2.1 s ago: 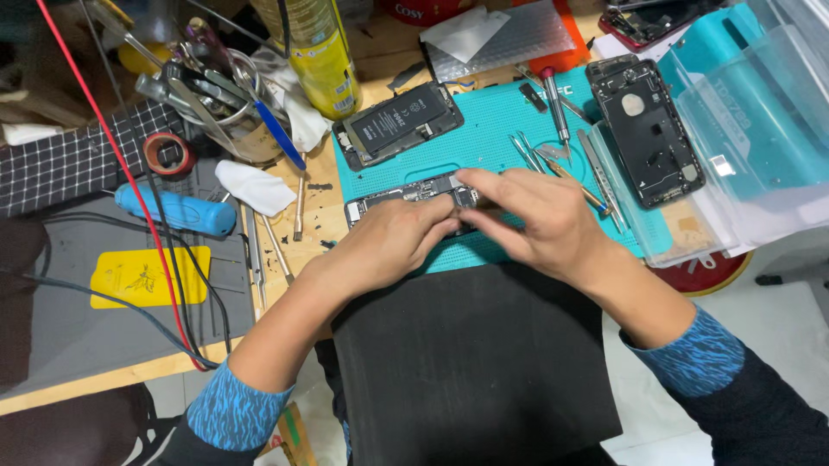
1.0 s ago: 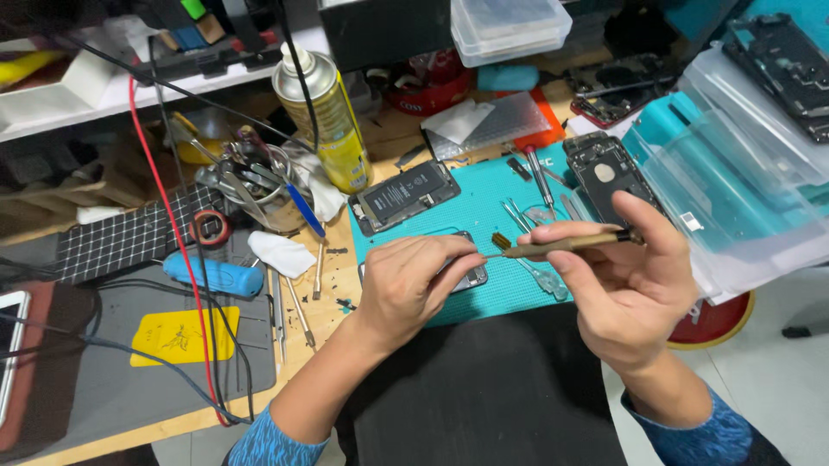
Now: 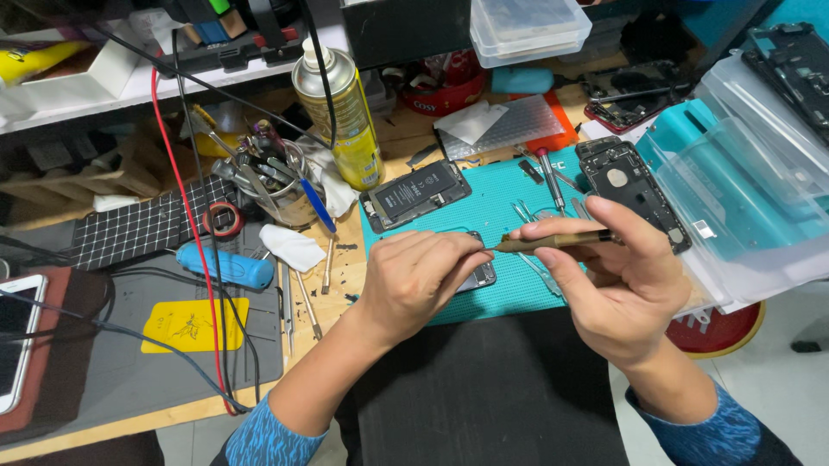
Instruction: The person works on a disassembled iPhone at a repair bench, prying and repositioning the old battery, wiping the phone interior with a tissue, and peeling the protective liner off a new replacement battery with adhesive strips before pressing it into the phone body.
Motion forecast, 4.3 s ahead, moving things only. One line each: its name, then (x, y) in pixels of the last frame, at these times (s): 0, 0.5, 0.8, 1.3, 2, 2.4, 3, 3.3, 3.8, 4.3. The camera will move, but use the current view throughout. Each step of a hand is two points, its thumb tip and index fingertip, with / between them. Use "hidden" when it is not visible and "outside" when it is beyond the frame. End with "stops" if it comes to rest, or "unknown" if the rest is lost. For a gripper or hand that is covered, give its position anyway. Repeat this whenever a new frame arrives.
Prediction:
opened iPhone body with logic board: (475, 274) (475, 274) (475, 274) (426, 263) stops
bronze precision screwdriver: (554, 241) (548, 247) (536, 250) (510, 257) (498, 258) stops
left hand: (491, 259)/(474, 249) (487, 260)/(471, 251) (489, 265)/(470, 245) (453, 289)/(484, 267) (453, 287)/(477, 274) stops
right hand: (545, 255)/(592, 195) (537, 263)/(579, 208) (528, 259)/(561, 210) (512, 266)/(506, 225) (501, 270)/(493, 234) (498, 272)/(488, 235) (494, 273)/(482, 239) (496, 272)/(482, 238) (491, 272)/(483, 237) (489, 270)/(489, 238)

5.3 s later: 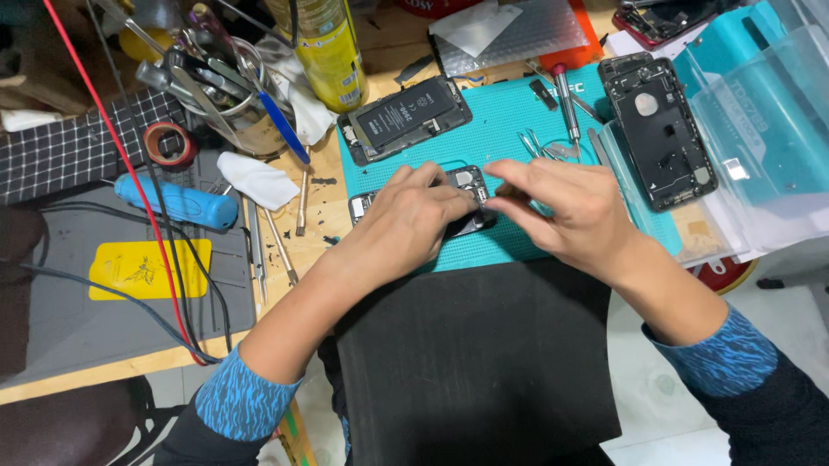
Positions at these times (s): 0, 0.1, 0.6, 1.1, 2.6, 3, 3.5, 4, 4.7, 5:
opened iPhone body with logic board: (422, 208) (423, 207) (422, 199) (420, 196) (455, 221) stops
bronze precision screwdriver: (506, 192) (490, 187) (490, 196) (522, 180) (780, 83) (789, 99) (805, 99) (816, 85) (492, 159) (479, 177)
left hand: (442, 222)/(473, 206) (438, 221)/(471, 208) (442, 230)/(471, 213) (438, 229)/(472, 208) (587, 154)/(588, 139) (667, 167)/(668, 153) (677, 158)/(681, 157) (629, 116)/(623, 109) (421, 203)/(408, 166) (423, 212)/(409, 178)
right hand: (494, 201)/(492, 165) (503, 208)/(482, 164) (502, 212)/(483, 172) (523, 191)/(537, 111) (738, 106)/(769, 112) (754, 116)/(793, 124) (767, 113)/(800, 121) (778, 90)/(797, 87) (472, 180)/(494, 128) (466, 203)/(490, 117)

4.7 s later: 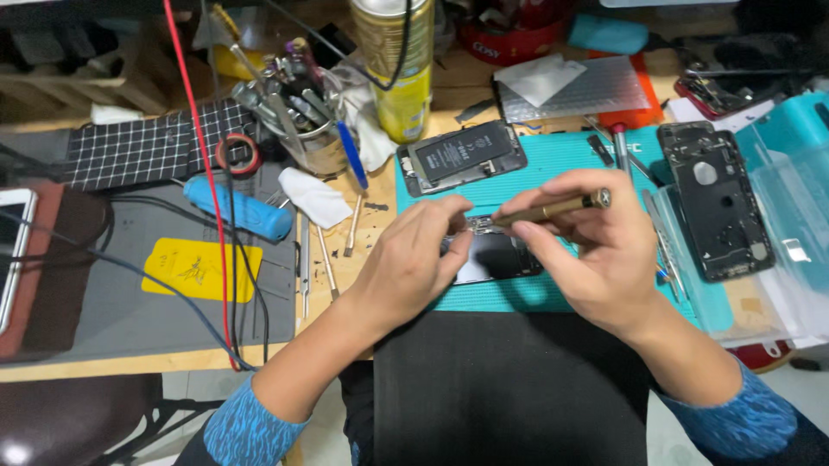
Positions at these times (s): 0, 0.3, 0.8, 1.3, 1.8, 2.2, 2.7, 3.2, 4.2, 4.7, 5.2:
opened iPhone body with logic board: (482, 252) (482, 252) (482, 252) (482, 252) (477, 250) (474, 247) (468, 246) (472, 259) (469, 265) stops
bronze precision screwdriver: (547, 211) (533, 226) (527, 236) (525, 238) (557, 223) (565, 232) (560, 236) (560, 239) (567, 241) (564, 237) (557, 232)
left hand: (467, 239)/(464, 205) (468, 249)/(466, 218) (471, 253)/(473, 216) (474, 253)/(479, 215) (462, 245)/(476, 216) (487, 254)/(520, 241) (490, 260)/(525, 253) (520, 248)/(526, 243) (523, 255)/(528, 248) (519, 258)/(523, 250) (517, 259)/(517, 251)
right hand: (522, 227)/(554, 183) (514, 247)/(557, 176) (507, 255)/(537, 192) (506, 252)/(530, 199) (545, 238)/(570, 175) (557, 250)/(567, 197) (550, 252)/(556, 198) (551, 253)/(561, 198) (555, 252)/(574, 198) (549, 248)/(557, 204) (548, 235)/(549, 199)

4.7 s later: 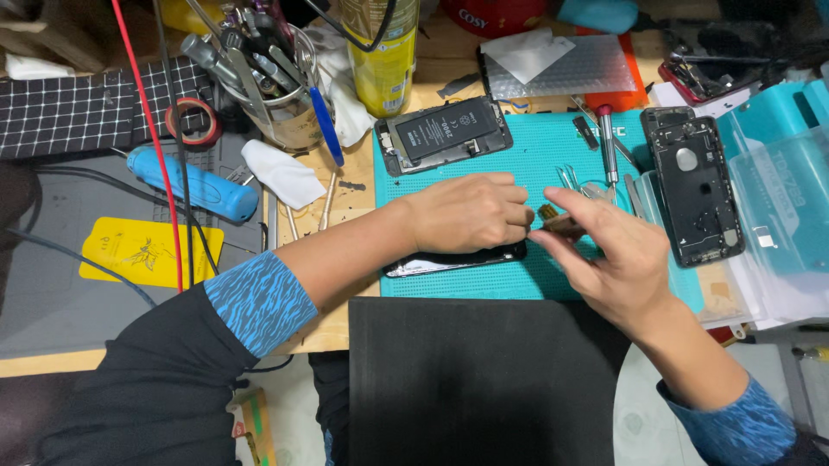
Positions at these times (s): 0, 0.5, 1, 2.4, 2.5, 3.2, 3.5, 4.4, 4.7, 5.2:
opened iPhone body with logic board: (453, 251) (453, 253) (454, 254) (452, 254) (452, 254) (467, 239) (461, 237) (459, 184) (433, 199) (443, 225)
bronze precision screwdriver: (557, 224) (553, 219) (550, 224) (549, 224) (558, 226) (605, 193) hidden hidden hidden hidden
small brush with clear handle: (551, 215) (551, 215) (551, 215) (551, 215) (551, 215) (551, 215) (575, 207) hidden hidden (480, 148)
left hand: (506, 244)/(511, 237) (505, 245)/(504, 237) (504, 245)/(505, 236) (502, 245)/(502, 237) (503, 243)/(505, 235) (455, 260)/(459, 221) (453, 283)/(453, 210) (459, 240)/(423, 134) (439, 200)/(439, 170) (445, 234)/(468, 171)
right hand: (540, 235)/(553, 189) (542, 222)/(547, 184) (549, 235)/(544, 191) (551, 239)/(547, 189) (553, 236)/(555, 178) (597, 218)/(610, 211) (578, 232)/(588, 223) outside outside (494, 156)/(500, 146)

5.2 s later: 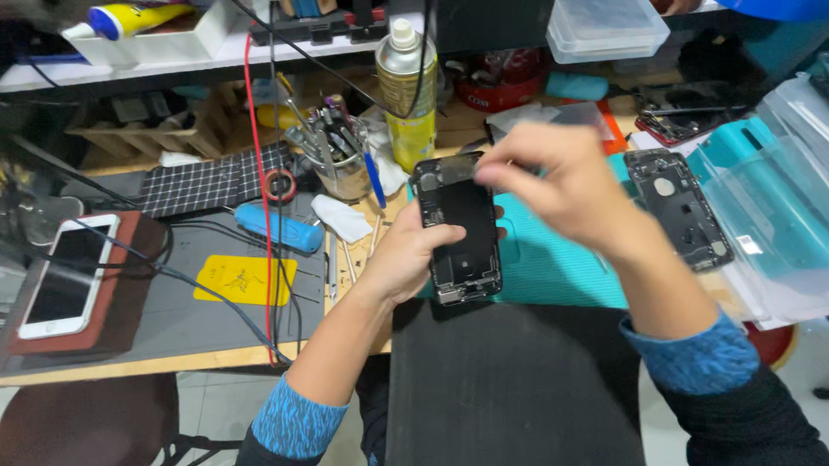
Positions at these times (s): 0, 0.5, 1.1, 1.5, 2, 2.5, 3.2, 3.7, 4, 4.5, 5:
opened iPhone body with logic board: (459, 229) (480, 233) (484, 236) (475, 236) (475, 232) (483, 232) (485, 234) (472, 220) (464, 218) (431, 203) (451, 215)
small brush with clear handle: (477, 168) (519, 167) (524, 159) (470, 216) (520, 164) (537, 166) (534, 196) (509, 214) (508, 210) (477, 252) (457, 217)
left hand: (461, 235)/(474, 191) (483, 237)/(502, 194) (486, 245)/(503, 199) (474, 241)/(483, 197) (479, 239)/(496, 184) (486, 240)/(505, 186) (484, 237)/(506, 186) (440, 163)/(502, 176) (426, 160)/(492, 167) (353, 159)/(445, 154) (375, 154)/(464, 142)
right hand: (483, 169)/(488, 163) (511, 171)/(530, 169) (523, 167)/(538, 167) (493, 199)/(506, 196) (522, 171)/(538, 172) (537, 172)/(551, 175) (547, 195)/(567, 196) (524, 215)/(536, 217) (519, 230)/(534, 228) (486, 244)/(497, 242) (473, 230)/(473, 223)

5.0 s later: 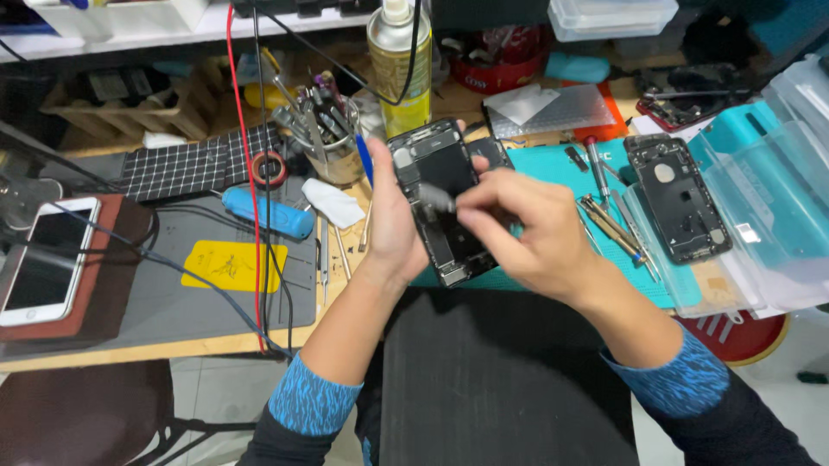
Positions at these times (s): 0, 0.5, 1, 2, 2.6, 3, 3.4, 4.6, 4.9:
opened iPhone body with logic board: (444, 202) (453, 206) (412, 178) (405, 169) (407, 173) (410, 171) (434, 176) (399, 168) (397, 171)
small brush with clear handle: (449, 203) (450, 211) (475, 231) (486, 229) (511, 201) (518, 196) (495, 215) (499, 210) (470, 256)
left hand: (365, 137)/(458, 125) (382, 135)/(475, 135) (315, 139)/(414, 116) (308, 148)/(391, 95) (309, 138)/(392, 101) (315, 127)/(407, 90) (359, 100)/(456, 102) (296, 139)/(385, 92) (294, 140)/(374, 96)
right hand: (466, 217)/(466, 210) (466, 226)/(468, 221) (500, 235)/(499, 231) (500, 242)/(503, 238) (517, 226)/(519, 224) (526, 220)/(525, 219) (514, 224)/(514, 218) (510, 236)/(510, 235) (496, 254)/(494, 250)

